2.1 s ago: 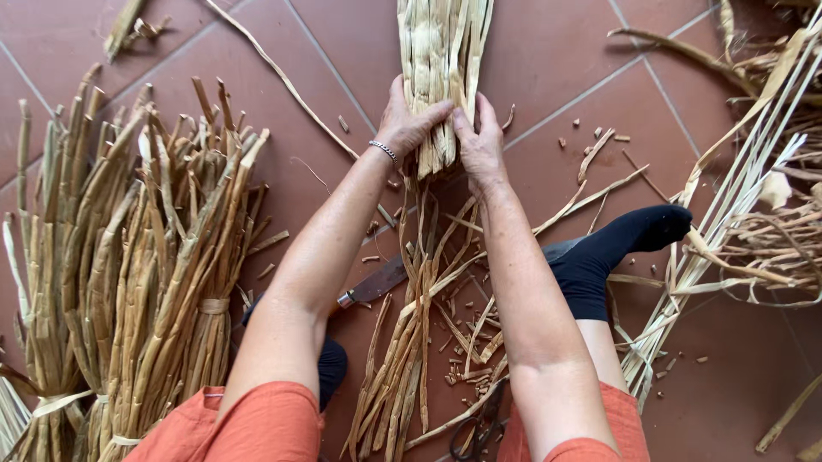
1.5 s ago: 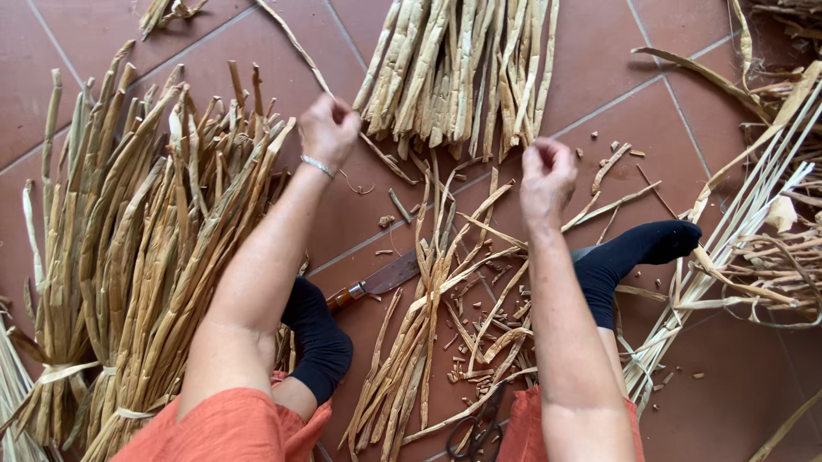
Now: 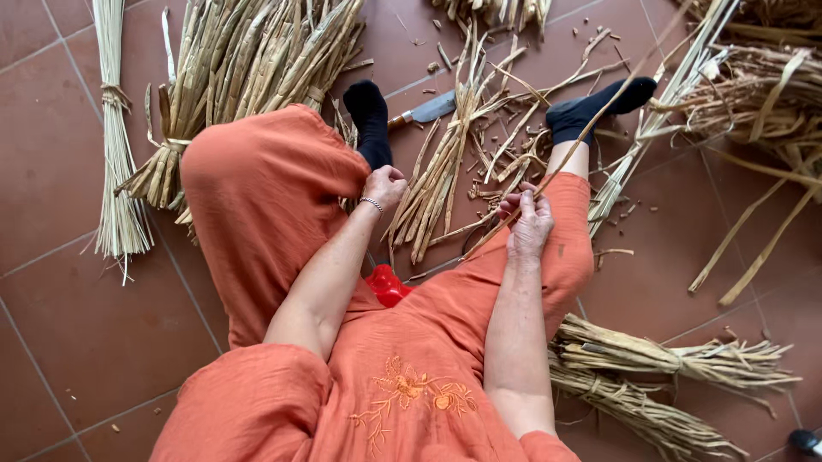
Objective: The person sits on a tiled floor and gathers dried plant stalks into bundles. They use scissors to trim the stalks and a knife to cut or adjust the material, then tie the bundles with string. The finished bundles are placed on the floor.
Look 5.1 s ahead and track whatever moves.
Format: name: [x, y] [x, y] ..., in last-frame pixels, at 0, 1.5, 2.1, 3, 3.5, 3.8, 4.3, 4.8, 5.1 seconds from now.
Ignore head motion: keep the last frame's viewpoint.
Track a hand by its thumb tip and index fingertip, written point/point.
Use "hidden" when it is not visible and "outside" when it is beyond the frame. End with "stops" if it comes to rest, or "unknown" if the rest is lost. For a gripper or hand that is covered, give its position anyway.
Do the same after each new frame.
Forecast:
black metal scissors: [468, 255] [468, 255] [468, 255] [468, 255] [455, 253] [448, 251] [443, 256] [438, 250] [437, 246]
long slender dried stalk: [584, 135] [553, 162] [509, 210] [495, 204] [479, 186] [480, 183] [465, 162] [419, 106] [408, 100]
few long dried stalks: hidden [436, 105] [424, 134] [402, 128] [461, 152] [452, 143] [397, 106] [300, 73] [288, 62]
left hand: [412, 175]/[411, 173] [430, 143]/[422, 138] [416, 185]/[417, 188] [405, 173]/[400, 180] [428, 223]/[423, 223] [418, 217]/[413, 219] [381, 159]/[379, 154] [302, 160]/[313, 149] [298, 146]/[303, 145]
right hand: [531, 183]/[526, 177] [518, 193]/[506, 184] [477, 209]/[473, 210] [456, 223]/[459, 220] [434, 220]/[435, 214] [446, 237]/[464, 230] [440, 246]/[450, 237] [450, 250]/[453, 242] [447, 240]/[450, 235]

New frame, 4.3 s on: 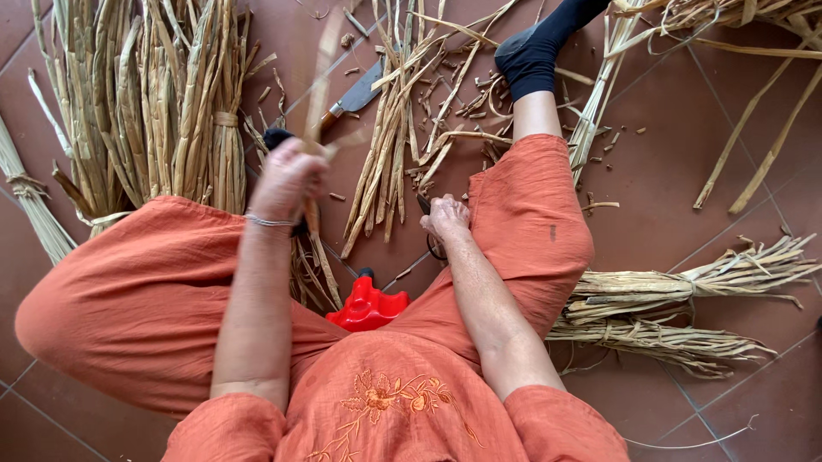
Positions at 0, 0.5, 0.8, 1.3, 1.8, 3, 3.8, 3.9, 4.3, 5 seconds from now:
black metal scissors: [432, 228] [425, 221] [422, 217] [459, 179] [442, 159] [440, 167] [412, 231] [419, 231] [436, 222] [402, 232]
loose bunch of thin dried stalks: [389, 148] [389, 148] [389, 148] [389, 148] [389, 148] [389, 148] [389, 148] [389, 148] [356, 113] [362, 92]
long slender dried stalk: [417, 136] [342, 91] [325, 90] [328, 98] [333, 116] hidden hidden hidden hidden hidden
few long dried stalks: [319, 96] [187, 104] [165, 97] [160, 109] [144, 109] outside hidden hidden hidden hidden
left hand: [322, 163]/[318, 159] [232, 200]/[240, 182] [219, 189]/[227, 183] [210, 203]/[219, 195] [200, 219]/[213, 209] outside [353, 168]/[347, 165] [364, 179]/[348, 175] [368, 187]/[356, 183] [384, 186]/[359, 167]
right hand: [425, 220]/[433, 205] [438, 219]/[439, 207] [431, 209]/[434, 202] [456, 156]/[448, 165] [443, 129]/[425, 151] [430, 173]/[424, 170] [421, 245]/[425, 231] [430, 242]/[433, 229] [439, 231]/[451, 221] [406, 243]/[414, 230]

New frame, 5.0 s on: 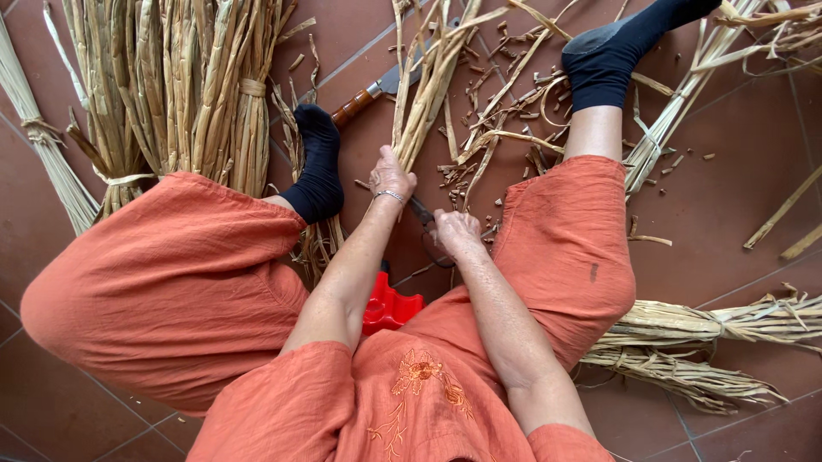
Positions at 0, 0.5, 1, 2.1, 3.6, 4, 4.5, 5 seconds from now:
black metal scissors: [430, 227] [410, 233] stops
loose bunch of thin dried stalks: [424, 103] [379, 106] [383, 118] [342, 106] [306, 108] [334, 107] [362, 115] [381, 116]
left hand: [417, 172]/[393, 148] [397, 153]/[381, 142] [400, 153]/[397, 154] [381, 138]/[382, 124] [349, 132]/[348, 132] [379, 147]/[374, 142] [397, 145]/[397, 141] [407, 151]/[402, 145]
right hand: [431, 234]/[440, 222] [430, 203]/[437, 194] [489, 145]/[501, 119] [438, 183]/[440, 167] [523, 104]/[527, 109] [470, 139]/[488, 121] [412, 203]/[410, 188] [448, 178]/[449, 158]

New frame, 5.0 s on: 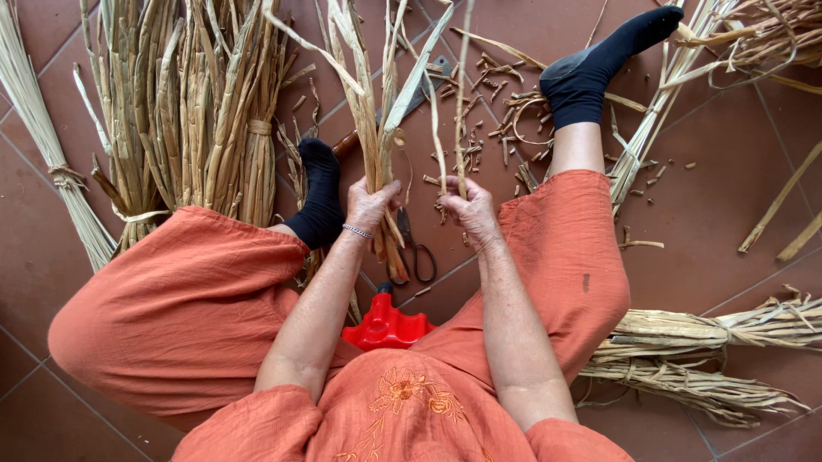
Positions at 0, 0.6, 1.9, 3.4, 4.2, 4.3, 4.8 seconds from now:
loose bunch of thin dried stalks: [375, 148] [366, 156] [306, 143] [420, 155] [529, 223] [546, 217] [592, 152]
left hand: [401, 178]/[397, 173] [396, 183]/[393, 175] [352, 167]/[349, 163] [439, 206]/[452, 190] [461, 273]/[465, 257] [449, 269]/[453, 254] [474, 220]/[468, 162]
right hand: [442, 201]/[441, 183] [398, 184]/[401, 178] [394, 188]/[391, 183] [535, 124]/[529, 97] [547, 269]/[520, 192] [561, 271]/[552, 191] [473, 179]/[501, 151]

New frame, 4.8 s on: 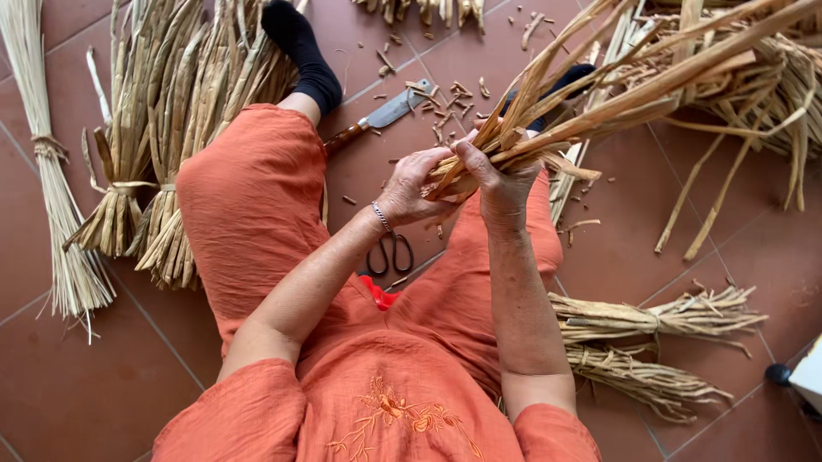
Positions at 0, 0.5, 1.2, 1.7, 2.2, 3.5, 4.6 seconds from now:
loose bunch of thin dried stalks: [546, 135] [495, 141] [526, 134] [441, 177] [449, 184] [448, 198] [438, 186]
small bunch of pale flat stalks: hidden hidden hidden hidden [512, 174] [556, 216] [611, 259]
left hand: [454, 204]/[452, 152] [446, 196]/[454, 145] [441, 208]/[438, 157] [431, 219]/[423, 225] [427, 205]/[417, 226] [418, 244]/[416, 228] [445, 216]/[445, 210]
right hand: [463, 146]/[485, 124] [432, 170]/[461, 123] [457, 150]/[459, 137] [478, 193]/[472, 173] [485, 195]/[490, 184] [593, 199]/[580, 205] [726, 267]/[707, 262]

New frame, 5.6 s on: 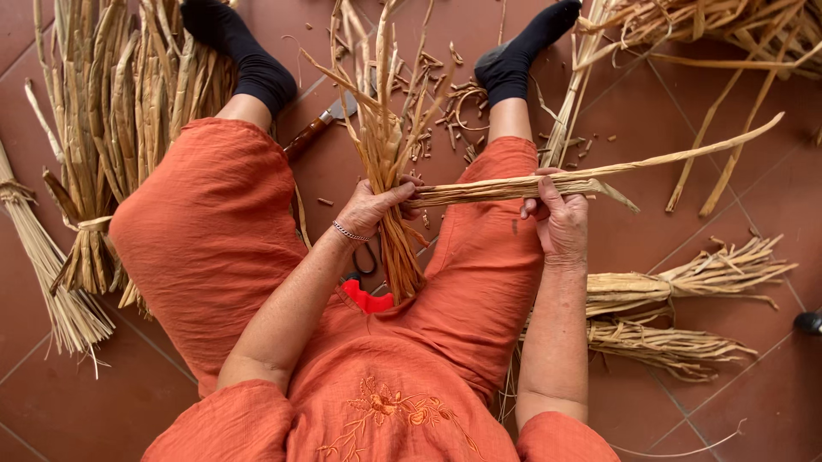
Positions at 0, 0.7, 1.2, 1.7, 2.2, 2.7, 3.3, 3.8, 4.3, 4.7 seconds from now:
loose bunch of thin dried stalks: [383, 160] [340, 147] [315, 176] [330, 165] [388, 105] [450, 157] [335, 138] [340, 150] [353, 148] [343, 154]
small bunch of pale flat stalks: [546, 185] [488, 26] outside outside hidden hidden hidden hidden hidden hidden
long flat tan stalk: hidden hidden hidden hidden hidden hidden [649, 47] [609, 81] [501, 74] outside
left hand: [407, 186]/[414, 184] [376, 169]/[381, 162] [361, 188]/[362, 185] [363, 183]/[364, 188] [395, 169]/[385, 146] [429, 200]/[425, 174] [354, 157]/[353, 166] [364, 157]/[388, 169] [392, 165]/[396, 162] [376, 162]/[386, 170]
right hand: [546, 178]/[540, 174] [428, 108]/[433, 100] outside outside outside [473, 87]/[473, 84] outside [713, 26]/[695, 35] [430, 148]/[424, 140] [450, 38]/outside

